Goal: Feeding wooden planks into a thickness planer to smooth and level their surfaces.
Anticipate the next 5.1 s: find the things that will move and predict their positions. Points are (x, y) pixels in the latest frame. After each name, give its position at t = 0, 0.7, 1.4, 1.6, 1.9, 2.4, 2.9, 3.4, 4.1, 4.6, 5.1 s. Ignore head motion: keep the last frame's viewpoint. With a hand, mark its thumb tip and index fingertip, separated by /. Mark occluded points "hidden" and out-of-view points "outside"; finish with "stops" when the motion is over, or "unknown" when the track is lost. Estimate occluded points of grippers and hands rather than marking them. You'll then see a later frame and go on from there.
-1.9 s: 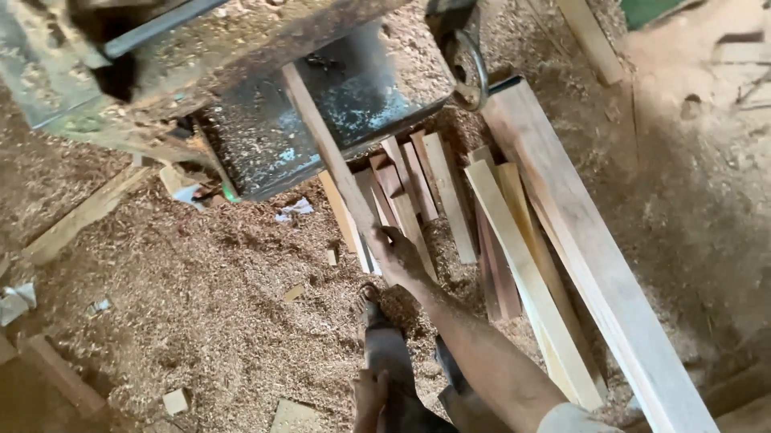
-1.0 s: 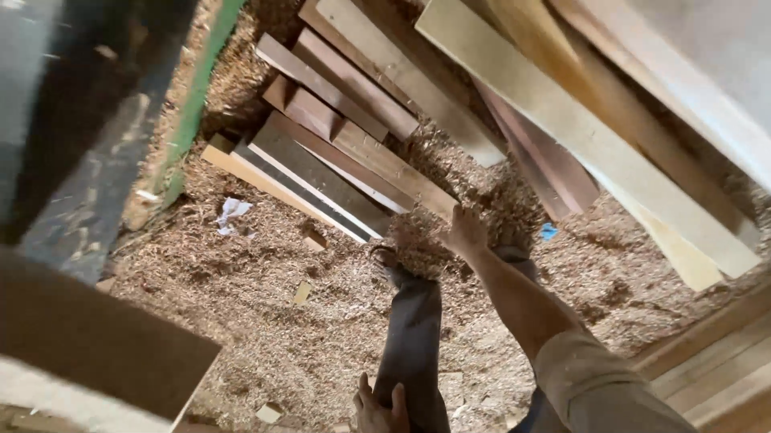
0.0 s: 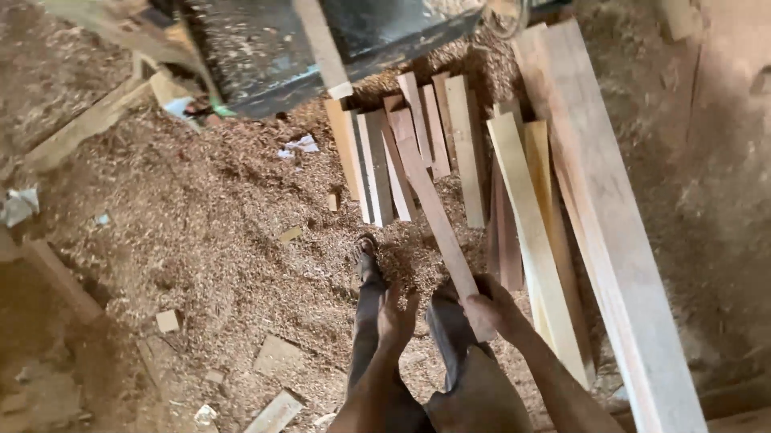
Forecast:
pinkish plank with yellow streak: (438, 220) (384, 257) (346, 111) (326, 82) (320, 55) (301, 33) (291, 7) outside stops
long grey-beige plank: (465, 150) (465, 150) (465, 150) (465, 150) (465, 150) (465, 150) (465, 150) (465, 150) (462, 135) (496, 190) (471, 238)
left hand: (412, 297)/(397, 282) (363, 254)/(402, 244) (388, 250)/(387, 241) (349, 294)/(357, 300) (348, 347)/(348, 359) (351, 327)/(350, 339) (342, 320)/(341, 330) (341, 323)/(330, 326) (352, 321)/(339, 317) (397, 314)/(380, 307) (431, 218)/(464, 221)
right hand: (464, 297)/(461, 278) (418, 349)/(445, 293) (369, 206)/(390, 187) (369, 169)/(373, 187) (352, 161)/(376, 126) (328, 126)/(371, 92) (303, 81)/(347, 59) (411, 191)/(423, 198) (467, 196)/(480, 196) (509, 231)/(494, 246) (530, 335)/(525, 313)

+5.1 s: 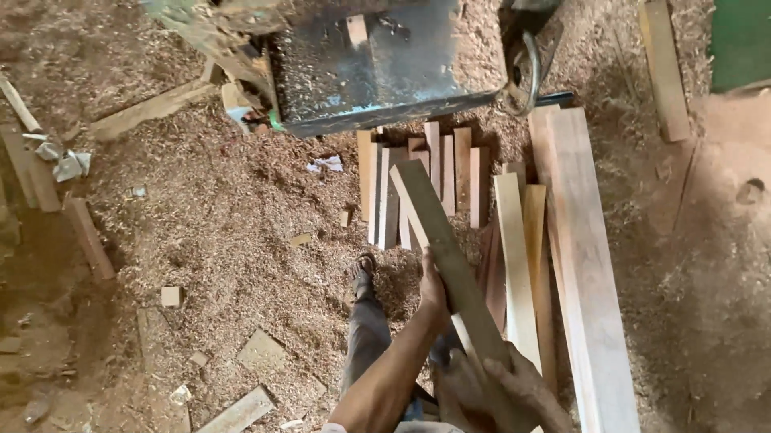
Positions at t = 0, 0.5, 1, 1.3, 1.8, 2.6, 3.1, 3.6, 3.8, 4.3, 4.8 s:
long grey-beige plank: (452, 271) (411, 205) (375, 138) (373, 125) (361, 93) (358, 102) (353, 78) (349, 55) stops
short pink-brown plank: (478, 186) (478, 186) (478, 186) (478, 186) (478, 186) (478, 186) (478, 178) (476, 201) (466, 216) (402, 228) (367, 202)
left hand: (424, 249)/(452, 258) (378, 185)/(419, 186) (386, 202)/(381, 175) (384, 167)/(375, 157) (373, 156)/(367, 134) (353, 194)/(352, 185) unknown
right hand: (486, 363)/(489, 347) (427, 323)/(444, 299) (380, 241)/(391, 220) (375, 220)/(385, 213) (355, 191)/(371, 171) (395, 174)/(400, 165) (479, 210)/(488, 208) (467, 212)/(482, 223) (462, 250)/(485, 246) (406, 250)/(432, 251) (353, 254)/(355, 233)

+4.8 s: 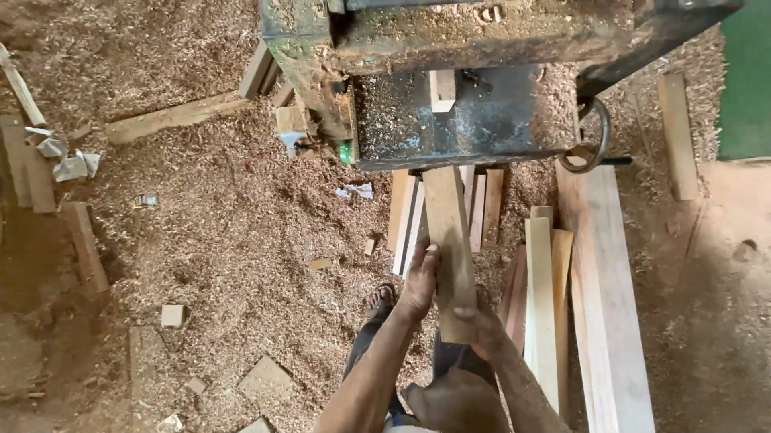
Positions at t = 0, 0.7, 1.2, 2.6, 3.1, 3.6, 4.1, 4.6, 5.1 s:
short pink-brown plank: (451, 253) (451, 158) (450, 122) (346, 93) (346, 93) (346, 93) hidden hidden hidden
short orange-brown plank: (493, 207) (493, 207) (493, 207) (493, 207) (490, 204) (503, 240) (486, 284) (381, 290) (366, 287)
left hand: (431, 250)/(438, 238) (403, 317)/(409, 302) (354, 319)/(354, 310) unknown
right hand: (452, 310)/(446, 285) (436, 219)/(429, 202) (432, 149)/(469, 145) (490, 251)/(493, 262) (486, 227)/(496, 231) (499, 262)/(505, 261) (491, 353)/(502, 324) (406, 388)/(432, 334) (424, 366)/(433, 338)

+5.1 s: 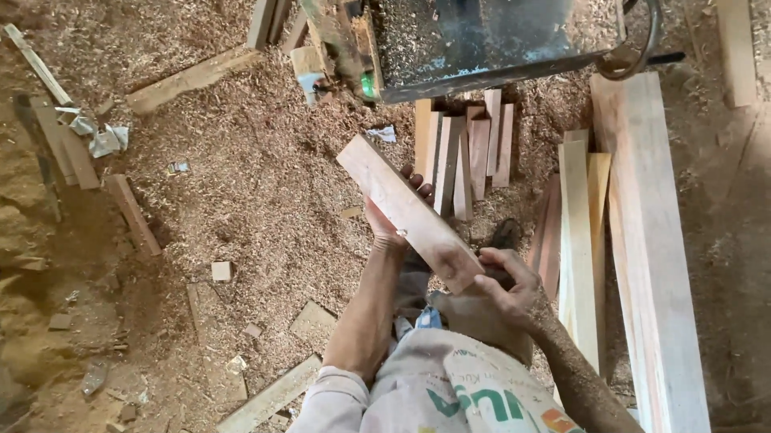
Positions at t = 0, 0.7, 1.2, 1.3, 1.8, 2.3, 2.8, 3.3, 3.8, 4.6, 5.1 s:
short orange-brown plank: (410, 214) (466, 180) (489, 117) (488, 106) (479, 73) (475, 46) (475, 28) (475, 12) (477, 5) (477, 5) hidden
left hand: (370, 186)/(410, 167) (438, 152)/(460, 168) (449, 223)/(461, 241) (429, 227)/(439, 244) (381, 238)/(391, 247) (399, 238)/(403, 249) (395, 214)/(397, 224) (407, 257)/(404, 265) (387, 284)/(381, 295) (521, 207)/(506, 215) (499, 184)/(473, 179)
right hand: (474, 278)/(481, 252) (466, 247)/(480, 220) (478, 184)/(509, 152) (469, 174)/(500, 145) (465, 134)/(480, 141) (465, 108)/(482, 102) (466, 73)/(485, 75) (465, 39)/(494, 35) (487, 186)/(499, 188) (515, 267)/(522, 261) unknown

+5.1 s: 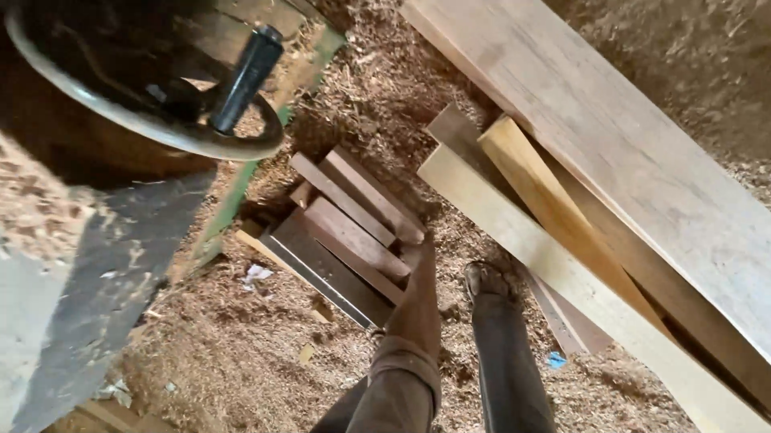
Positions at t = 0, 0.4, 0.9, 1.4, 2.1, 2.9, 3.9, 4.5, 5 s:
short pale pink plank: (376, 195) (377, 203) outside outside outside outside outside outside outside
left hand: (432, 224)/(402, 235) (408, 240)/(414, 236) outside outside outside outside outside (350, 302)/(335, 301) (336, 184)/(318, 201)

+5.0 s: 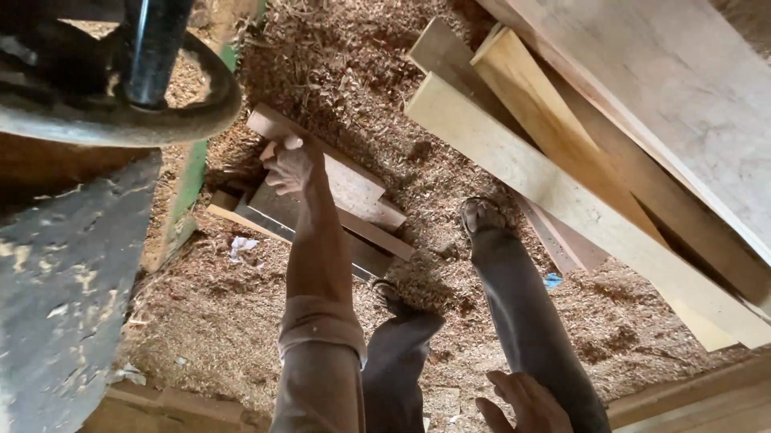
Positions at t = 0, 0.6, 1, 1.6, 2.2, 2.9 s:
wide reddish-pink plank: (318, 153) outside outside outside outside outside
left hand: (307, 126)/(290, 148) (321, 389)/(331, 335) outside outside outside outside
right hand: (482, 401)/(490, 376) (522, 375)/(517, 339) outside outside outside outside

